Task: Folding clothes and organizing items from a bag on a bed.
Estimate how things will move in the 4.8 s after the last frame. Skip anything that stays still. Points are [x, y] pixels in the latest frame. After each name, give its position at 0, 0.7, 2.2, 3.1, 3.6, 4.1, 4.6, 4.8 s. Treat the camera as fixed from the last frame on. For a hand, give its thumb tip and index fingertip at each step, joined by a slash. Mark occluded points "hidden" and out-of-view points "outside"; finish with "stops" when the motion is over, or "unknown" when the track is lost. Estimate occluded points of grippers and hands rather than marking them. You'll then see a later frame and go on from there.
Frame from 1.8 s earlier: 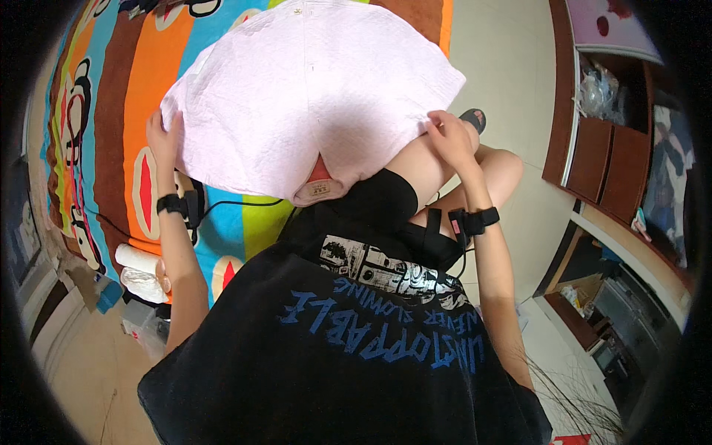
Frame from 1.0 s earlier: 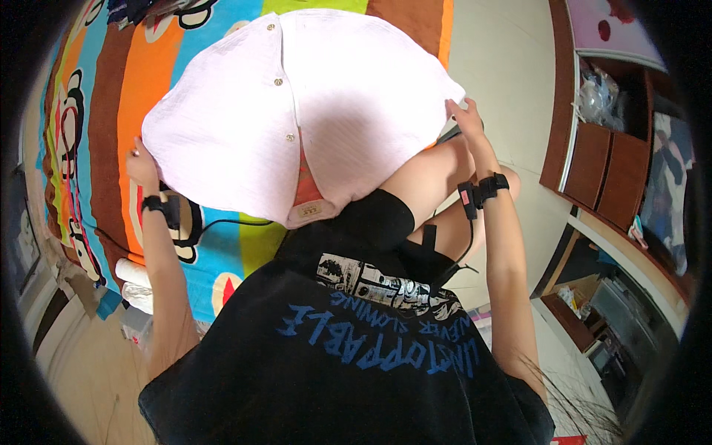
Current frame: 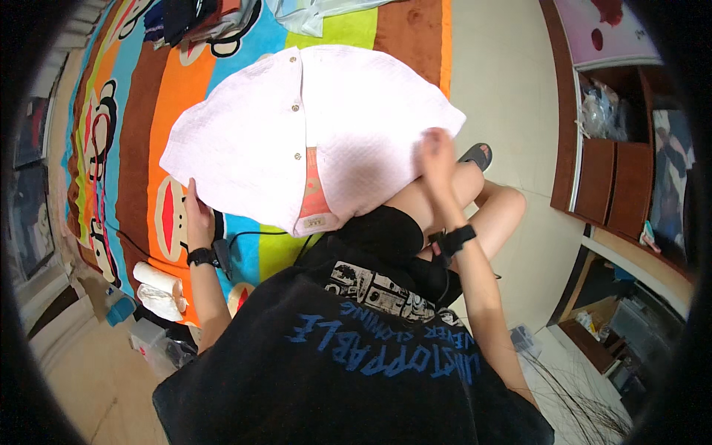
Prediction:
pale pink buttoned garment: [311, 131] [370, 116] [375, 123] [371, 85] [366, 93] [365, 91] [370, 83] [371, 85]
left hand: [196, 176]/[204, 171] [350, 52]/[334, 37] [347, 227]/[363, 209] [302, 10]/[290, 2] [338, 66]/[335, 41] [318, 28]/[297, 16] [297, 37]/[302, 23] [307, 38]/[310, 30]
right hand: [407, 148]/[413, 135] [314, 187]/[320, 165] [463, 113]/[459, 109] [470, 81]/[466, 79] [350, 156]/[355, 123] [336, 226]/[338, 185] [343, 218]/[345, 184] [347, 213]/[347, 183]

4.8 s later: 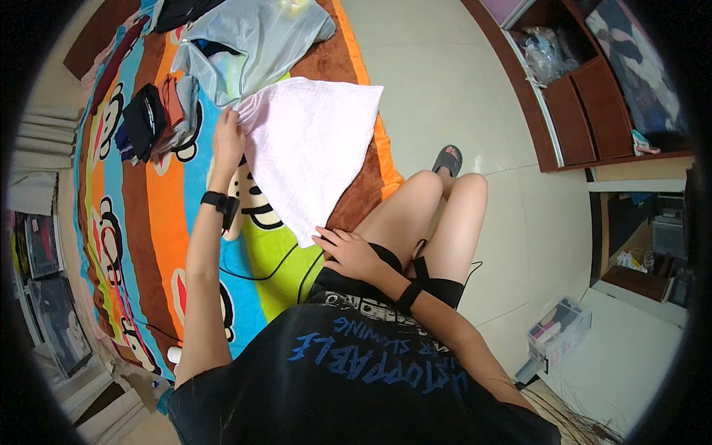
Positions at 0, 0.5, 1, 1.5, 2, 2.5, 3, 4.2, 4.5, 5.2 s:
pale pink buttoned garment: [306, 145] [321, 170] [325, 176] [328, 171] [325, 170] [326, 171] [294, 177] [294, 194] stops
left hand: [241, 125]/[241, 118] [302, 234]/[305, 226] [318, 246]/[313, 230] [301, 179]/[293, 155] [312, 205]/[296, 175] [303, 196]/[291, 170] [342, 197]/[333, 178] [257, 191]/[256, 180] [256, 203]/[252, 179] [307, 145]/[296, 155]
right hand: [329, 262]/[318, 236] [335, 252]/[329, 234] [337, 242]/[334, 233] [335, 193]/[337, 181] [349, 150]/[352, 125] [372, 123]/[379, 116] [287, 181]/[280, 163] [333, 205]/[328, 174] [330, 215]/[325, 186] [305, 182]/[310, 157]

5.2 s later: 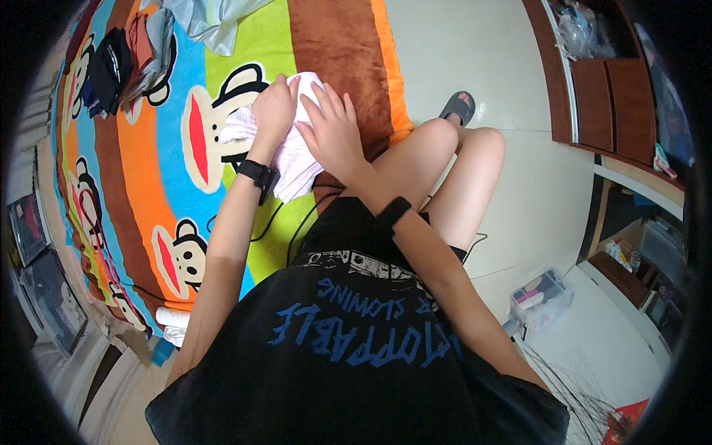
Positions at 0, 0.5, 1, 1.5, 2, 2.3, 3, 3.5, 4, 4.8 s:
pale pink buttoned garment: [287, 142] [293, 133] [296, 134] [239, 144] [105, 168] [125, 146] stops
translucent white zipper bag: [214, 18] [214, 18] [214, 18] [214, 18] [214, 18] [214, 18] outside outside [288, 139] [326, 155]
left hand: [301, 77]/[287, 88] [272, 108]/[250, 103] [259, 116]/[273, 112] [184, 144]/[201, 128] [137, 135]/[121, 136] [141, 114]/[129, 114] [263, 35]/[255, 31] [295, 57]/[286, 72] [343, 286]/[334, 280] [370, 59]/[367, 48]
right hand: [297, 122]/[304, 92] [326, 148]/[323, 116] [342, 146]/[344, 115] [361, 130]/[362, 115] [366, 143]/[368, 129] [368, 143]/[369, 129] [361, 144]/[363, 135] [355, 145]/[357, 135] [309, 193]/[298, 146] [482, 86]/[483, 54]

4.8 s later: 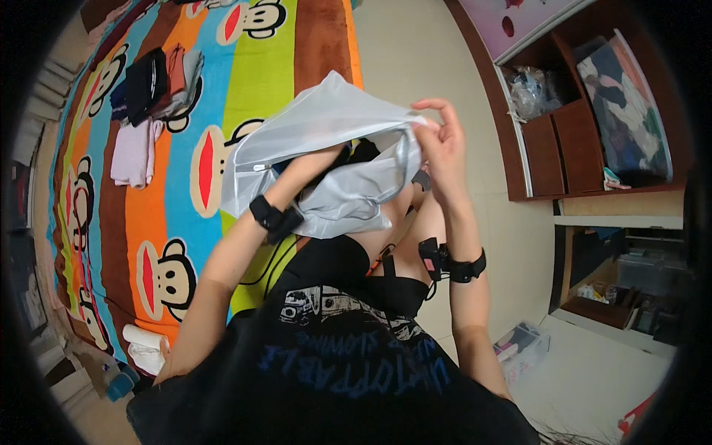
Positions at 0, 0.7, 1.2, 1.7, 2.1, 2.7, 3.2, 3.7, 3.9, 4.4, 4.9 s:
translucent white zipper bag: [323, 156] [315, 153] [312, 152] [320, 157] [320, 175] [324, 168] [306, 157] [317, 121] [323, 133] [312, 161] [308, 172]
yellow wet wipes pack: hidden [330, 129] [352, 145] [355, 158] [330, 194] [178, 246] [183, 241] stops
left hand: [351, 117]/[349, 111] [291, 143]/[289, 134] [347, 142]/[356, 129] [347, 158]/[359, 146] [317, 212]/[327, 186] [224, 247]/[214, 232] [341, 124]/[346, 117] [315, 140]/[320, 131] [314, 142]/[320, 132] [336, 142]/[341, 129] [362, 154]/[370, 139]
right hand: [420, 125]/[420, 105] [385, 76]/[382, 60] [384, 88]/[380, 77] [405, 112]/[400, 100] [410, 135]/[406, 123] [412, 114]/[405, 103] [340, 187]/[326, 182] [298, 217]/[285, 210] [311, 221]/[299, 216] [396, 161]/[393, 156] [399, 133]/[397, 128]

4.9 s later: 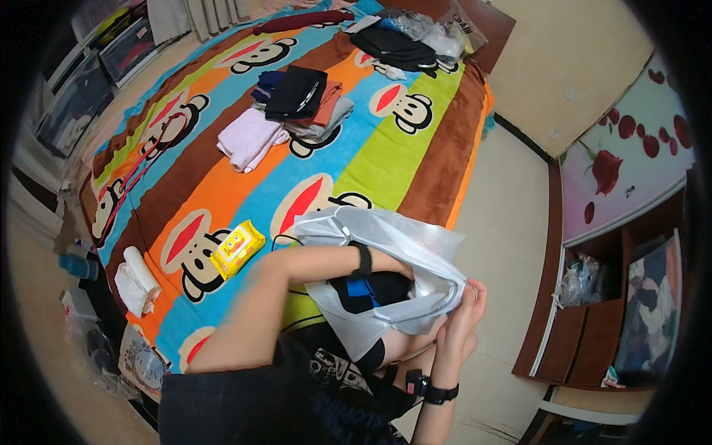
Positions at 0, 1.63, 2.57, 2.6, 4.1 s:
translucent white zipper bag: [380, 267] [395, 281] [391, 284] [395, 283] [422, 295]
white tissue pack: hidden [271, 252] hidden hidden [253, 279]
left hand: [432, 280]/[443, 272] [260, 280]/[248, 250] [351, 266]/[360, 272] [352, 265]/[361, 272] [430, 277]/[435, 269]
right hand: [469, 280]/[469, 276] [480, 275]/[479, 267] [327, 318]/[326, 313] [332, 317]/[332, 312] [478, 318]/[482, 313]

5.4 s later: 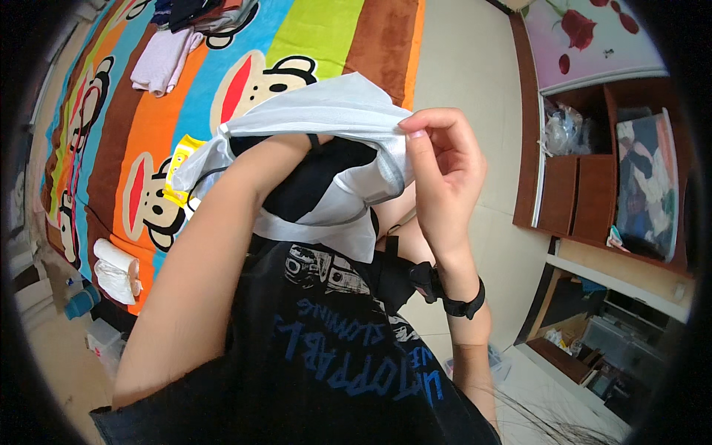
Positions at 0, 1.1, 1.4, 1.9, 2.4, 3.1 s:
translucent white zipper bag: [311, 156] [302, 169] [303, 169] [271, 191] [271, 191] [264, 189]
short white USB cable: hidden [104, 180] [118, 186] [271, 173] [310, 160] [174, 186]
left hand: [367, 103]/[363, 99] [60, 191]/[82, 195] [68, 182]/[91, 197] [182, 139]/[197, 184] [231, 147]/[253, 156] [135, 160]/[153, 170]
right hand: [416, 129]/[408, 124] [451, 101]/[448, 97] [447, 96]/[443, 93] [311, 126]/[301, 100] [354, 96]/[335, 122] [348, 113]/[339, 109]

